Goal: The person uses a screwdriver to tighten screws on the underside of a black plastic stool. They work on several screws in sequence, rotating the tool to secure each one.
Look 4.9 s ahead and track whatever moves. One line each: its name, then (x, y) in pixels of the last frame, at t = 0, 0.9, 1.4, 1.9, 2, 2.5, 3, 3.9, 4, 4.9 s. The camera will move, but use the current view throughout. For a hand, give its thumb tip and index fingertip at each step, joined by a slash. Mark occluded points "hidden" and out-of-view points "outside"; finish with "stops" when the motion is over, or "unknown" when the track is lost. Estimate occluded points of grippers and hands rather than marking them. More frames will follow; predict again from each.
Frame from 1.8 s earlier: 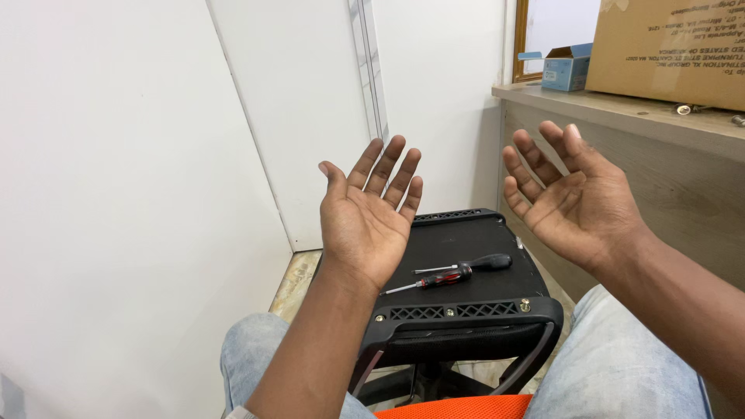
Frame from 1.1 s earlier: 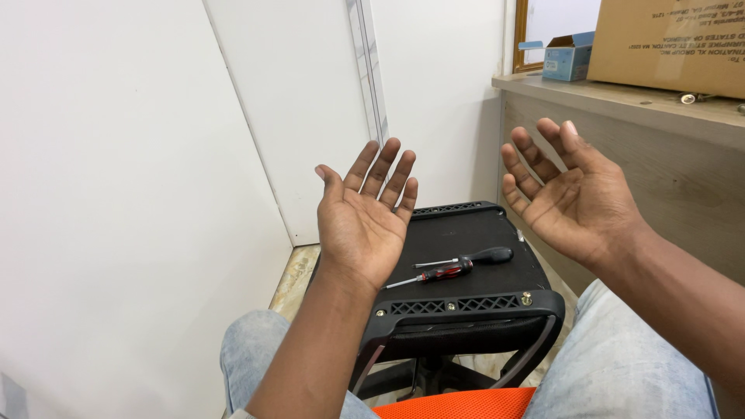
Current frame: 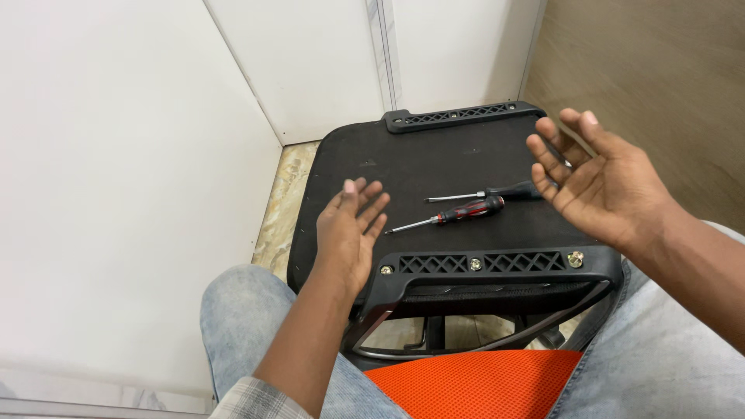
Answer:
red and black screwdriver: (459, 214) (448, 210) (518, 188) (577, 185) (578, 187) (570, 191) (589, 189) (635, 188) (639, 191) (622, 199)
left hand: (348, 182)/(366, 179) (420, 219)/(419, 222) (493, 214)/(501, 226) (484, 243)/(495, 244) (482, 243)/(493, 252) (482, 256)/(492, 264) (471, 277)/(471, 275) (468, 274)/(465, 259) (491, 267)/(489, 255) (568, 263)/(564, 256)
right hand: (585, 113)/(567, 122) (550, 173)/(532, 173) (534, 146)/(566, 118) (622, 133)/(639, 112) (626, 136)/(644, 114) (599, 162)/(637, 110) (616, 167)/(664, 105) (642, 170)/(699, 108) (640, 173)/(696, 107) (620, 194)/(641, 136)

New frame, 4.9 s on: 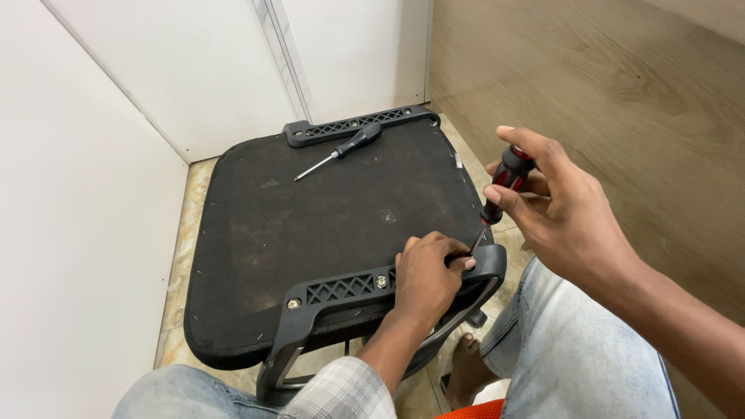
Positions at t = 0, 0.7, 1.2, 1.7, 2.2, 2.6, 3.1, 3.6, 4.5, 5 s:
red and black screwdriver: (499, 198) (479, 203) (478, 202) (480, 202) (484, 206) stops
right hand: (496, 195)/(505, 138) (471, 204)/(461, 149) (477, 203)/(453, 151) (493, 205)/(463, 150) (477, 212)/(470, 157) (468, 211)/(470, 147) (481, 209)/(467, 147) (471, 208)/(468, 148) (471, 208)/(467, 142) (476, 202)/(461, 135)

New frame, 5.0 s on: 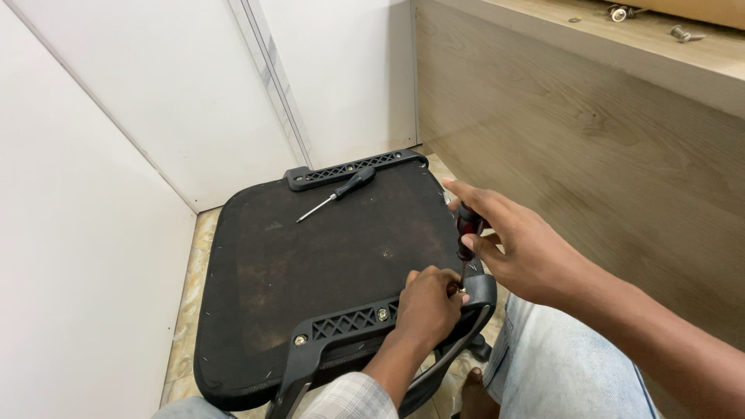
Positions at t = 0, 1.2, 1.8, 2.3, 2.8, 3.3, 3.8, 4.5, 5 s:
right hand: (457, 235)/(439, 176) (448, 244)/(425, 187) (445, 245)/(430, 193) (442, 252)/(419, 196) (451, 241)/(424, 178) (441, 246)/(423, 189) (441, 242)/(418, 180) (448, 240)/(439, 182) (444, 239)/(429, 185)

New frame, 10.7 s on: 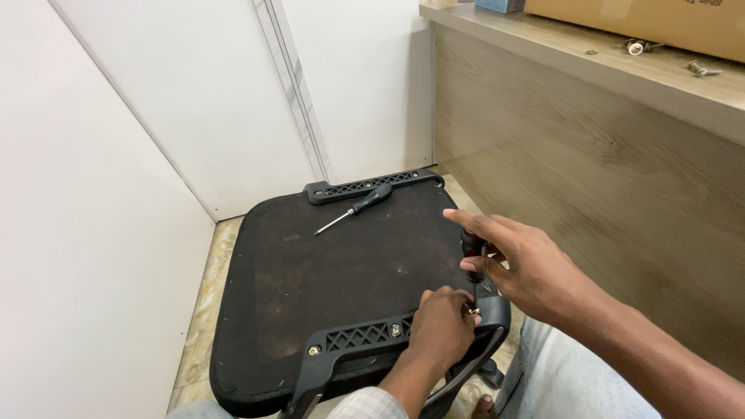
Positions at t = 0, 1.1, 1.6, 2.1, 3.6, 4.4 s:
right hand: (459, 267)/(446, 212) (473, 266)/(471, 217) (476, 257)/(462, 194) (464, 265)/(450, 209) (458, 267)/(444, 213) (463, 265)/(445, 202)

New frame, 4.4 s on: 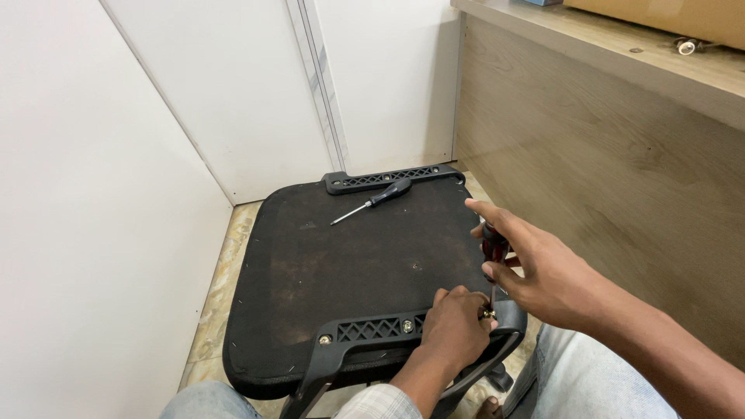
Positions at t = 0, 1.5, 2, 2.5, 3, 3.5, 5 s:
right hand: (478, 264)/(463, 200) (488, 265)/(487, 203) (494, 264)/(481, 194) (491, 264)/(483, 195) (488, 267)/(478, 209) (490, 265)/(477, 209) (489, 266)/(485, 209)

